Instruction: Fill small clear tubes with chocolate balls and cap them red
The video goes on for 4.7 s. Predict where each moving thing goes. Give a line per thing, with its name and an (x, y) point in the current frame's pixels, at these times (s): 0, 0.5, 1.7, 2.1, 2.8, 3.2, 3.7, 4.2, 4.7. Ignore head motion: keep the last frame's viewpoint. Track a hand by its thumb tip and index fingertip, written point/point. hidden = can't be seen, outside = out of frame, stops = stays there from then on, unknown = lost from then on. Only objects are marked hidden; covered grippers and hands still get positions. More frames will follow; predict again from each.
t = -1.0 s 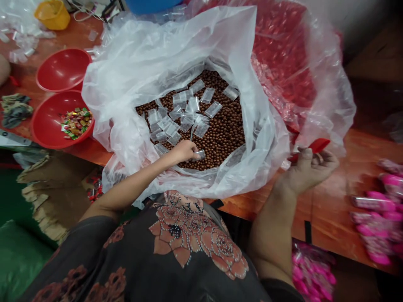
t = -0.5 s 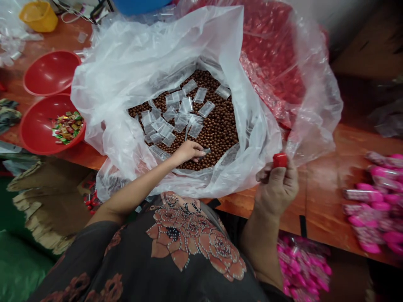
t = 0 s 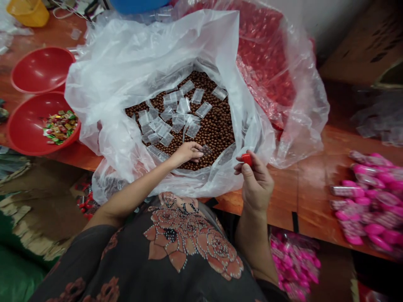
small clear tube: (205, 150) (198, 155) (188, 158) (188, 155) (190, 159) (188, 163) (192, 164) (190, 173) (194, 173)
red plastic cap: (246, 159) (215, 150) (196, 152) (197, 149) (204, 152) (199, 160) (198, 158) (192, 163) (197, 160)
left hand: (204, 155)/(202, 151) (196, 162)/(199, 152) (185, 163)/(189, 155) (184, 161)/(187, 152) (185, 166)/(189, 156) (187, 170)/(192, 160) (192, 171)/(193, 161) (185, 152)/(194, 159) (189, 155)/(202, 158)
right hand: (243, 166)/(248, 151) (215, 156)/(215, 144) (199, 156)/(194, 141) (201, 154)/(195, 143) (208, 154)/(202, 146) (200, 159)/(193, 155) (189, 174)/(193, 152) (188, 181)/(190, 155) (199, 165)/(202, 148)

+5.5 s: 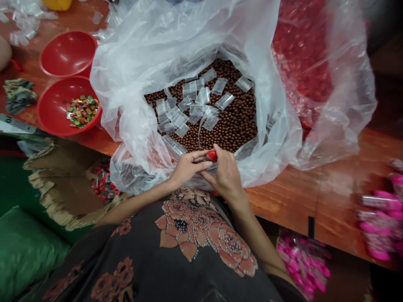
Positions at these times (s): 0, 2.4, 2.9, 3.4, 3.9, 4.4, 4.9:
small clear tube: (208, 164) (110, 141) stops
red plastic cap: (212, 155) (108, 135) stops
small clear tube: hidden (172, 136) (205, 149) (217, 145) (222, 144) (227, 146) (230, 148)
red plastic cap: hidden hidden hidden (347, 151) (273, 156) (264, 158) (256, 153)
left hand: (213, 163)/(214, 151) (172, 142)/(176, 136) (209, 152)/(206, 151) (217, 149)/(218, 147) (221, 149)/(222, 145) (223, 149)/(226, 148) (228, 152)/(230, 145)
right hand: (201, 168)/(215, 144) (284, 126)/(287, 125) unknown

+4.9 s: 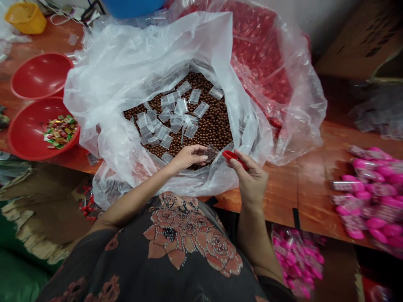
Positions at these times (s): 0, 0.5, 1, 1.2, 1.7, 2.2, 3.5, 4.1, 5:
small clear tube: (211, 154) (203, 158) (200, 161) (199, 161) (193, 156) (192, 161) (192, 165) (193, 166) (192, 171)
red plastic cap: (232, 157) (207, 149) (205, 152) (202, 153) (204, 149) (197, 156) (197, 159) (196, 159) (194, 161)
left hand: (209, 158)/(211, 152) (201, 164)/(205, 157) (196, 167)/(199, 159) (194, 165)/(198, 158) (189, 163)/(191, 154) (189, 166)/(192, 157) (191, 172)/(194, 163) (191, 171)/(192, 162) (184, 148)/(196, 167)
right hand: (232, 161)/(234, 150) (214, 151)/(214, 135) (210, 152)/(205, 139) (207, 154)/(203, 140) (208, 154)/(205, 144) (202, 160)/(195, 152) (201, 165)/(195, 152) (189, 175)/(194, 149) (188, 174)/(188, 156)

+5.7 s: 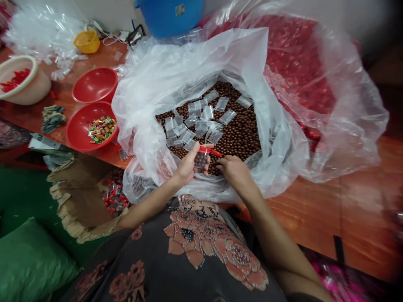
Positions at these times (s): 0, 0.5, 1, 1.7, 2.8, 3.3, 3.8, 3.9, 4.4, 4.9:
small clear tube: (201, 161) (210, 171) (210, 166) (214, 176) hidden (117, 155) stops
red plastic cap: (208, 150) (217, 162) (218, 157) (216, 165) hidden (116, 150) stops
small clear tube: hidden hidden hidden hidden hidden hidden (190, 153) (192, 154) (203, 158) (215, 159)
red plastic cap: hidden hidden hidden hidden hidden hidden hidden hidden (334, 148) (306, 154)
left hand: (199, 141)/(214, 143) (211, 150)/(221, 167) (202, 142)/(227, 158) (217, 152)/(218, 172) unknown
right hand: (218, 164)/(218, 167) (225, 157)/(225, 146) (231, 165)/(230, 159) (206, 185)/(214, 159) unknown

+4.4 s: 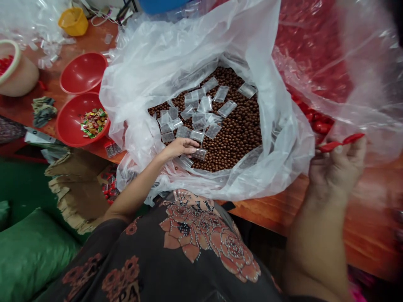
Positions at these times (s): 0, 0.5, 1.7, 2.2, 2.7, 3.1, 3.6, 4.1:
small clear tube: (199, 154) (210, 156) (215, 170) (216, 167) (215, 174) (209, 171) (200, 168) (199, 170)
red plastic cap: (341, 143) (309, 153) (221, 161) (219, 155) (215, 159) (210, 159) (203, 155) (203, 159)
left hand: (196, 151)/(199, 147) (204, 160)/(209, 154) (217, 179)/(223, 170) (216, 173)/(220, 163) (208, 162)/(219, 165) (207, 154)/(227, 169) (202, 146)/(218, 154) (195, 144)/(212, 168)
right hand: (325, 143)/(350, 128) (300, 156)/(302, 150) (226, 162)/(224, 144) (208, 177)/(220, 151) (209, 179)/(212, 156) (207, 177)/(213, 151) (203, 174)/(210, 146) (197, 177)/(203, 154)

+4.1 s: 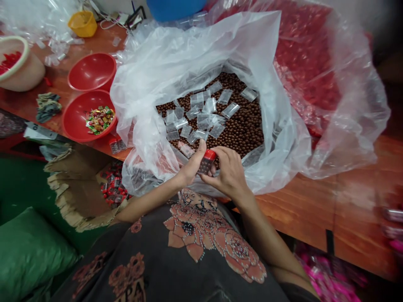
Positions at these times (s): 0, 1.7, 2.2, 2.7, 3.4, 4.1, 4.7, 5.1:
small clear tube: hidden hidden (200, 159) (220, 161) (217, 156) (211, 161) (213, 164) (206, 175)
red plastic cap: hidden hidden hidden hidden (243, 142) (214, 151) (214, 153) (205, 162)
left hand: (202, 140)/(218, 164) (134, 150)/(134, 145) (196, 161)/(198, 161) (215, 162)/(217, 161) (213, 158)/(212, 156) (209, 163)/(212, 158) (209, 167)/(210, 161) (198, 148)/(216, 163)

